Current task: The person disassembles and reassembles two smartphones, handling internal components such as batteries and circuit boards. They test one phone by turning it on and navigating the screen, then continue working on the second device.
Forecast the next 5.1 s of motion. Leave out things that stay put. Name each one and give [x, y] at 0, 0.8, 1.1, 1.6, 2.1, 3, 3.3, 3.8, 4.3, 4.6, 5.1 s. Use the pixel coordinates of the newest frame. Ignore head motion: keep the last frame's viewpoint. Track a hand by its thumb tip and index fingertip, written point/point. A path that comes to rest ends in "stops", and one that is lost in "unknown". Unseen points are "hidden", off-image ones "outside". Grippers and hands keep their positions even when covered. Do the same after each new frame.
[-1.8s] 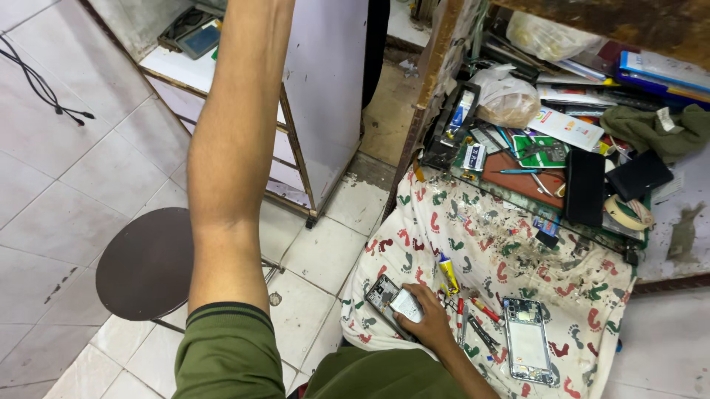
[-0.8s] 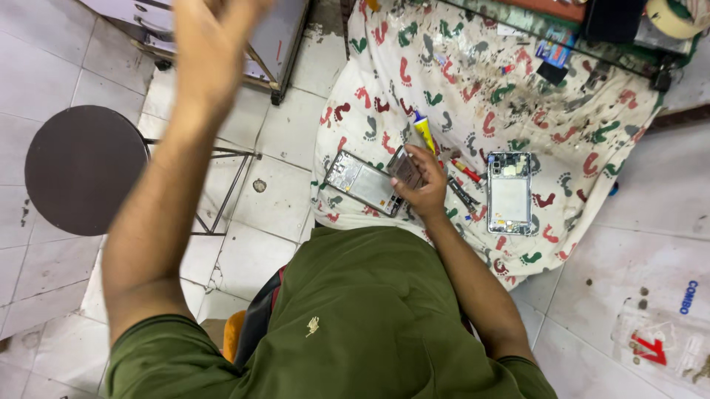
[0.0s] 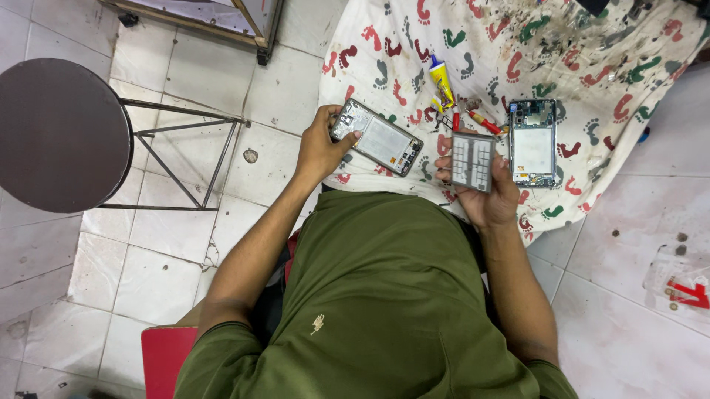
phone battery with white label: [472, 162] [543, 149] [535, 144] [537, 148] [542, 152] [495, 195] [474, 221] [469, 232] [468, 229] [467, 230] [463, 232]
open phone body with circuit board: [534, 143] [540, 138] [539, 136] [539, 139] [544, 142] [496, 176] [480, 203] [477, 214] [475, 212] [472, 215] [469, 216]
phone display frame with silver back: [377, 137] [399, 132] [404, 126] [407, 121] [401, 124] stops
left hand: [358, 133]/[340, 109] [397, 136]/[395, 103] [398, 136]/[395, 103] [422, 149]/[422, 115] [509, 157]/[507, 119] [471, 167]/[483, 167] [456, 200]/[463, 197] [456, 212]/[448, 216] [454, 211]/[425, 220] [451, 214]/[412, 220] [453, 212]/[447, 210]
right hand: [500, 158]/[464, 132] [524, 151]/[558, 136] [517, 147]/[554, 131] [518, 150]/[569, 127] [523, 152]/[577, 127] [501, 192]/[540, 160] [481, 224]/[526, 190] [471, 238]/[521, 205] [468, 237]/[518, 204] [467, 237]/[515, 205] [464, 240]/[517, 210]

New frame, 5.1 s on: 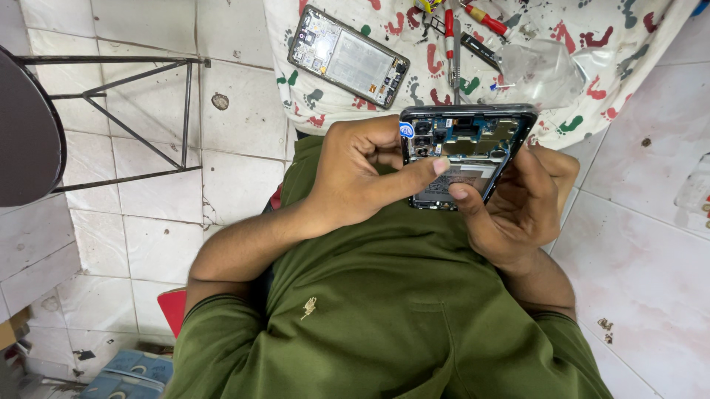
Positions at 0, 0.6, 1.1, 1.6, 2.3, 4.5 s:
phone battery with white label: [453, 183] [447, 182] [433, 189] [392, 139] [373, 130] hidden
open phone body with circuit board: [460, 160] [454, 157] [445, 166] [388, 111] [366, 105] [506, 124]
clear plastic film: [540, 73] [540, 73] outside hidden hidden hidden
left hand: [436, 163]/[430, 159] [432, 156]/[440, 141] [436, 156]/[431, 147] [372, 101]/[380, 91] [351, 92]/[357, 81] unknown
right hand: [457, 188]/[521, 146] [465, 190]/[520, 135] [669, 47]/[673, 30] [567, 79]/[591, 48] [563, 81]/[574, 69] [518, 107]/[519, 43]

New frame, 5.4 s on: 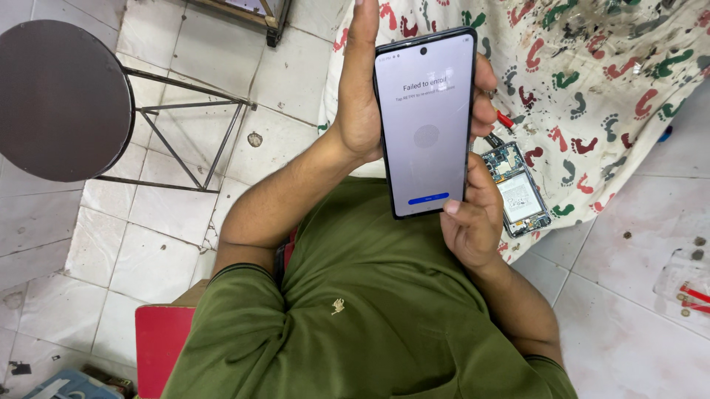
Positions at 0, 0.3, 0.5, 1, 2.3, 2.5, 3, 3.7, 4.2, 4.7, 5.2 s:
black touchscreen smartphone: [426, 124] [427, 130] [427, 132] [446, 153] [411, 160] [414, 163] [415, 166] [423, 163] [426, 160] [427, 159] [430, 154]
left hand: [349, 10]/[482, 86] [354, 14]/[482, 97] [355, 11]/[486, 94] [415, 97]/[491, 129] [387, 50]/[465, 114] [393, 56]/[467, 120] [401, 42]/[478, 121] [412, 38]/[483, 112] [415, 40]/[481, 108] [414, 38]/[481, 105] [419, 34]/[486, 101]
right hand: [449, 203]/[446, 155] [443, 208]/[442, 158] [444, 208]/[441, 159] [441, 181]/[437, 151] [463, 175]/[402, 140] [465, 158]/[388, 147] [469, 154]/[389, 149] [480, 148]/[401, 142] [476, 143]/[399, 135] [478, 142]/[397, 133] [487, 135]/[406, 124]

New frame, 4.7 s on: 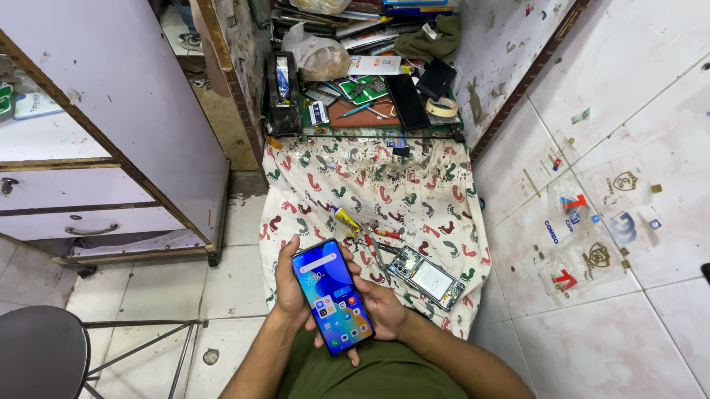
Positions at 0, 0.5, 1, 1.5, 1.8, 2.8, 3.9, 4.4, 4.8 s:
black touchscreen smartphone: [333, 296] [334, 292] [337, 289] [348, 277] [346, 280] [352, 279] [351, 281] [353, 278] [355, 277]
left hand: [292, 237]/[346, 253] [294, 234]/[348, 250] [239, 233]/[304, 205] [236, 238]/[288, 217] [261, 245]/[302, 226] [283, 301]/[324, 257] [292, 301]/[328, 261] [327, 325]/[338, 296] [338, 321]/[337, 295]
right hand: [357, 273]/[310, 290] [360, 266]/[312, 282] [363, 263]/[315, 284] [375, 262]/[325, 278] [376, 265]/[327, 277] [380, 264]/[332, 280] [379, 267]/[333, 280] [390, 263]/[333, 274] [390, 264]/[335, 276]

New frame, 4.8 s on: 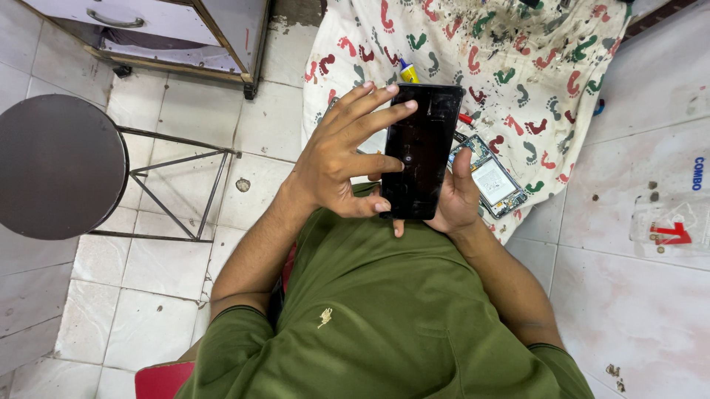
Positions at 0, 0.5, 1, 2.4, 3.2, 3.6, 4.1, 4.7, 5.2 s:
left hand: [393, 204]/[395, 171] [396, 217]/[411, 167] [259, 159]/[342, 119] [329, 126]/[340, 136] [346, 142]/[340, 135] [340, 140]/[326, 136] [281, 98]/[298, 121] [337, 104]/[340, 100] [358, 126]/[354, 119]
right hand: [473, 149]/[394, 144] [471, 152]/[398, 141] [474, 150]/[392, 140] [467, 148]/[395, 129] [471, 146]/[401, 131] [470, 147]/[397, 135] [476, 149]/[395, 140] [472, 154]/[394, 144] [466, 157]/[389, 145]

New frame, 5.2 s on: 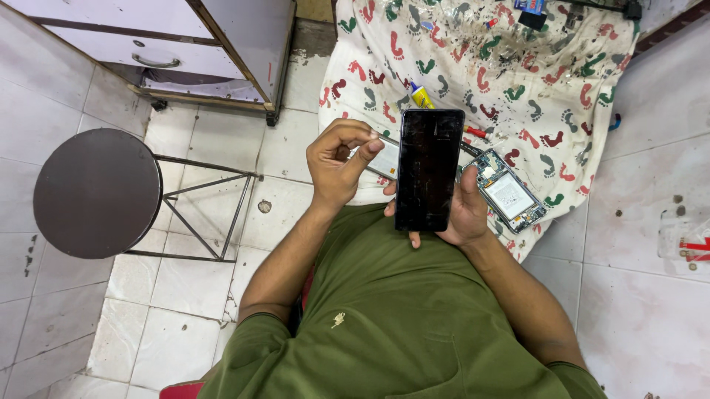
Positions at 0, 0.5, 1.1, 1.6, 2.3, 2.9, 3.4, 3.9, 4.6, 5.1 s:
black touchscreen smartphone: [428, 171] [429, 170] [428, 169] [427, 172] [424, 177] [428, 176] [433, 179] [430, 178] [427, 183] [423, 191]
left hand: [375, 143]/[371, 137] [360, 140]/[359, 140] [361, 140]/[368, 140] [357, 143]/[356, 137] [271, 124]/[329, 85] [308, 133]/[297, 69] [385, 158]/[371, 127] [374, 154]/[374, 147] [381, 142]/[396, 112] [376, 145]/[448, 149]
right hand: [479, 167]/[404, 160] [480, 166]/[406, 158] [478, 166]/[405, 159] [479, 166]/[405, 159] [476, 170]/[404, 167] [480, 170]/[404, 166] [476, 171]/[408, 166] [474, 172]/[406, 167] [469, 175]/[403, 172] [465, 186]/[400, 182]

